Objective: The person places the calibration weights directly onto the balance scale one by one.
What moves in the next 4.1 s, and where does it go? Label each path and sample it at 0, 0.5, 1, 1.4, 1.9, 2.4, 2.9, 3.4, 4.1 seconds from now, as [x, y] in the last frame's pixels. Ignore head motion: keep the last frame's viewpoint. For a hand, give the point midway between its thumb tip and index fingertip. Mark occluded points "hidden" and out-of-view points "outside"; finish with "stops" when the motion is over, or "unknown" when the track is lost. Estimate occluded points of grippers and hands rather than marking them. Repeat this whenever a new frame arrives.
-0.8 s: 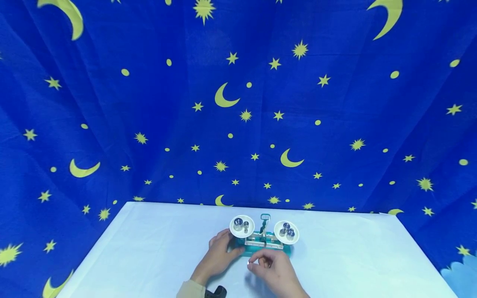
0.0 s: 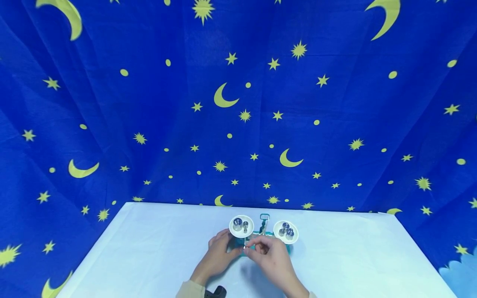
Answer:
small silver calibration weight: [244, 248] [242, 241] [240, 236] stops
right hand: [242, 250] [241, 242] [239, 237] [239, 234] [238, 232] [237, 231] [237, 231] [236, 233] [245, 241]

